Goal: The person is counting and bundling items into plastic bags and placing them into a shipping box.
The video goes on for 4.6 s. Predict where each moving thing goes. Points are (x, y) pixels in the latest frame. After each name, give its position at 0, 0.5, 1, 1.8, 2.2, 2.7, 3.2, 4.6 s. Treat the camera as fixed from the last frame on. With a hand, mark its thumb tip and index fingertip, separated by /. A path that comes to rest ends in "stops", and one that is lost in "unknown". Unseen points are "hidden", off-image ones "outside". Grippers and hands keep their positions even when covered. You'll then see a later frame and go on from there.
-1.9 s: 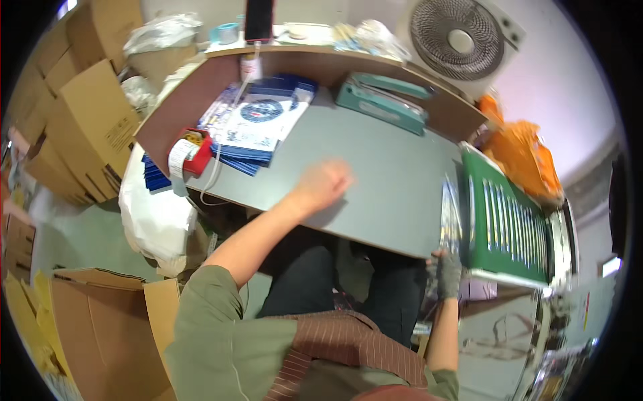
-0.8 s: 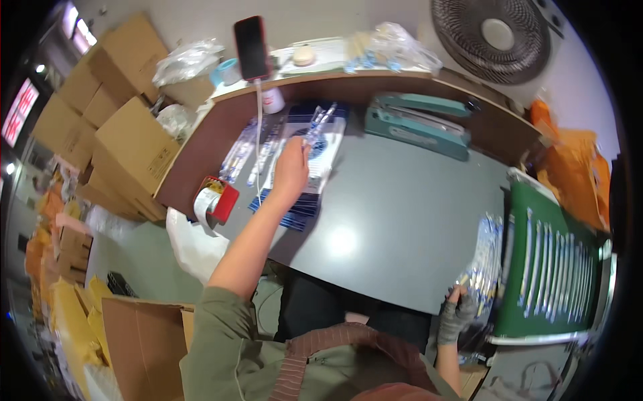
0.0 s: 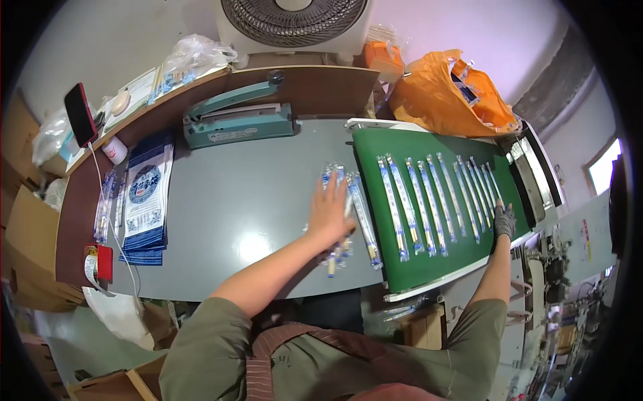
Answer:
bundle of wrapped chopsticks: (336, 219) (292, 209) (294, 223) (250, 196) (249, 290) (249, 292) (263, 297) (273, 301)
blue and white plastic bag: (147, 192) (147, 192) (147, 192) (147, 192) (147, 192) (151, 193) (153, 190) (184, 212)
left hand: (349, 219)/(341, 179) (308, 205)/(287, 173) (280, 188)/(255, 183) (271, 238)/(228, 169) (263, 280)/(278, 283) (154, 232)/(154, 229) (161, 232)/(160, 228) (219, 233)/(219, 221)
right hand: (499, 201)/(510, 206) (346, 230)/(366, 195) (298, 207)/(311, 191) (218, 221)/(237, 161) (235, 241)/(229, 218) (234, 243)/(234, 246) (253, 248)/(250, 249) (268, 254)/(265, 252)

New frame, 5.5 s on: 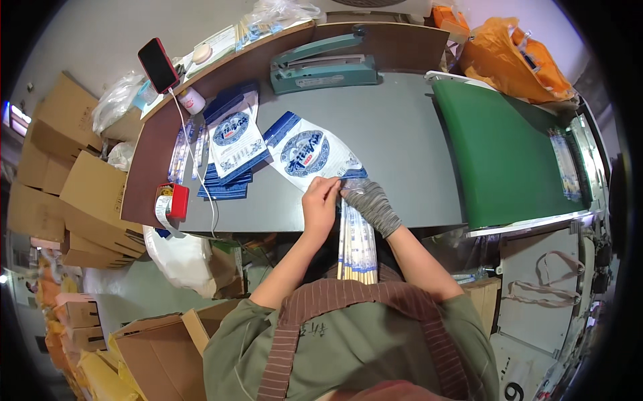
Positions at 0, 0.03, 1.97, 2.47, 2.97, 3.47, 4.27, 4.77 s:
blue and white plastic bag: (309, 155) (310, 155) (350, 152) (326, 162) stops
bundle of wrapped chopsticks: (565, 165) (565, 165) (565, 165) (559, 167) (522, 152) (420, 167) (391, 178) (414, 201)
blue and white plastic bag: (235, 138) (235, 138) (235, 138) (233, 136) (231, 138) (235, 143) (358, 136) (344, 132)
left hand: (340, 188)/(339, 182) (340, 191)/(340, 183) (318, 205)/(334, 193) (241, 174)/(238, 158) (242, 182)/(242, 174) (248, 161)/(243, 170) (378, 178)/(380, 175) (369, 162)/(369, 161)
right hand: (342, 192)/(346, 192) (341, 196)/(346, 193) (459, 144)/(470, 117) (561, 151)/(564, 146) (525, 161)/(526, 132) (434, 192)/(439, 143) (404, 209)/(412, 174) (407, 205)/(405, 183)

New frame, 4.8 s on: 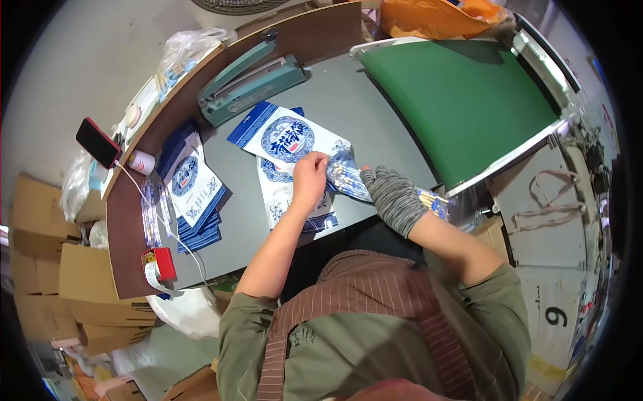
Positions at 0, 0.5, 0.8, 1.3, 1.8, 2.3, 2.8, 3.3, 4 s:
blue and white plastic bag: (284, 185) (284, 185) (284, 185) (284, 185) (284, 185) (284, 185) (284, 185) (297, 185) (170, 327)
bundle of wrapped chopsticks: (377, 188) (376, 244) (368, 251) (342, 189) hidden hidden hidden hidden hidden
blue and white plastic bag: (291, 140) (344, 151) (318, 179) (313, 132) (325, 155) (254, 89) (227, 183) (211, 187) (201, 394)
left hand: (326, 161)/(326, 159) (362, 217)/(372, 206) (367, 224)/(369, 214) (323, 178)/(319, 160) (279, 75)/(290, 81) (207, 65)/(226, 51) (282, 230)/(281, 208) (265, 188)/(261, 178) (198, 372)/(195, 349)
right hand: (378, 189)/(369, 168) (370, 234)/(364, 220) (380, 248)/(391, 225) (374, 164)/(363, 143) (373, 55)/(360, 55) (279, 6)/(278, 16) (336, 202)/(323, 196) (357, 154)/(333, 173) (203, 326)/(207, 321)

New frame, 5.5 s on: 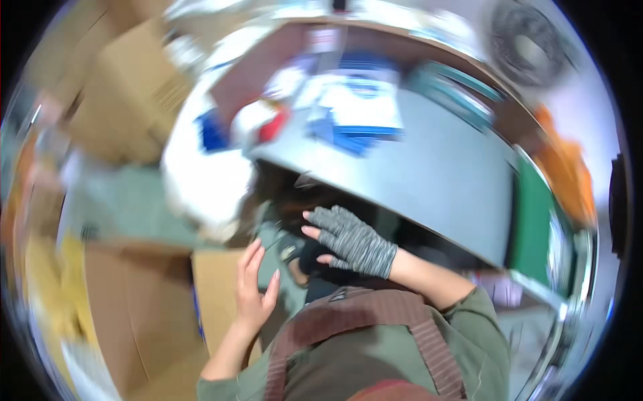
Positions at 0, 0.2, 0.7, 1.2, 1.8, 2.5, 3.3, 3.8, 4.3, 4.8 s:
bundle of wrapped chopsticks: (558, 251) (558, 251) (558, 251) (558, 251) (558, 251) (530, 226) (535, 172) (499, 242) (479, 251) (486, 260)
left hand: (273, 274)/(262, 249) (377, 237)/(385, 209) (504, 220)/(498, 206) (527, 223)/(514, 208) (535, 231)/(525, 220) (524, 223)/(516, 217) (509, 211)/(493, 130) (473, 267)/(468, 262) (359, 142)/(362, 134) (401, 129)/(394, 127)
right hand: (327, 260)/(311, 230) (493, 213)/(506, 190) (560, 291)/(564, 302) (565, 281)/(572, 284) (564, 270)/(570, 276) (508, 242)/(518, 228) (507, 181)/(508, 145) (499, 216)/(496, 190) (465, 216)/(457, 216) (475, 225)/(466, 225)

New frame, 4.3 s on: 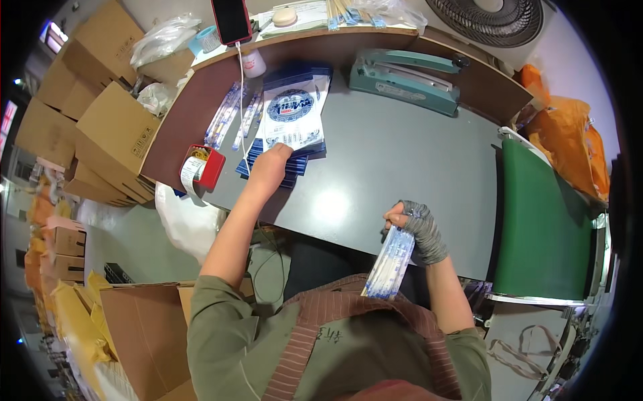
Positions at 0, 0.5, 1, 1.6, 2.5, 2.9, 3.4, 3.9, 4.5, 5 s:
bundle of wrapped chopsticks: (391, 261) (400, 271) (411, 285) (390, 277) (391, 263) (371, 263) (383, 265) (380, 266) (399, 277) hidden
blue and white plastic bag: (291, 115) (298, 113) (382, 167) (381, 162) (360, 181) (347, 180) (393, 177) (394, 190) (403, 208) (440, 161)
left hand: (286, 159)/(289, 151) (314, 138)/(310, 137) (398, 218)/(394, 218) (383, 230)/(386, 214) (393, 238)/(397, 219) (367, 217)/(372, 202) (370, 254)/(379, 235) (355, 243)/(360, 232) (373, 252)/(375, 239) (435, 103)/(443, 84)
right hand: (393, 217)/(388, 218) (406, 227)/(400, 227) (424, 240)/(417, 236) (387, 233)/(384, 224) (372, 285)/(384, 249) (364, 292)/(388, 246) (378, 285)/(393, 269) (401, 239)/(415, 214) (430, 265)/(433, 246) (516, 135)/(499, 102)

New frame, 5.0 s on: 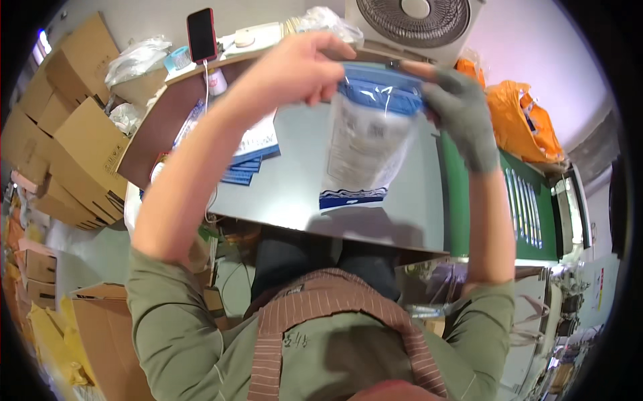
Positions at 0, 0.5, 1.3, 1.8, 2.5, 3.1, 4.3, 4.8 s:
blue and white plastic bag: (367, 135) (342, 121) (321, 153) stops
bundle of wrapped chopsticks: (520, 206) (520, 206) (454, 182) (387, 175) (390, 186) (346, 210) (369, 218) (366, 224)
left hand: (338, 78)/(348, 67) (312, 133)/(317, 130) (401, 171)/(392, 172) (399, 160)/(390, 157) (392, 227)/(401, 206) (359, 237)/(362, 221) (369, 237)/(373, 226) (363, 238)/(366, 228)
right hand: (414, 90)/(396, 71) (391, 145)/(382, 133) (462, 196)/(478, 181) (389, 172)/(401, 162) (386, 169)/(416, 128) (351, 188)/(354, 172) (380, 216)/(376, 214) (389, 224)/(383, 222)

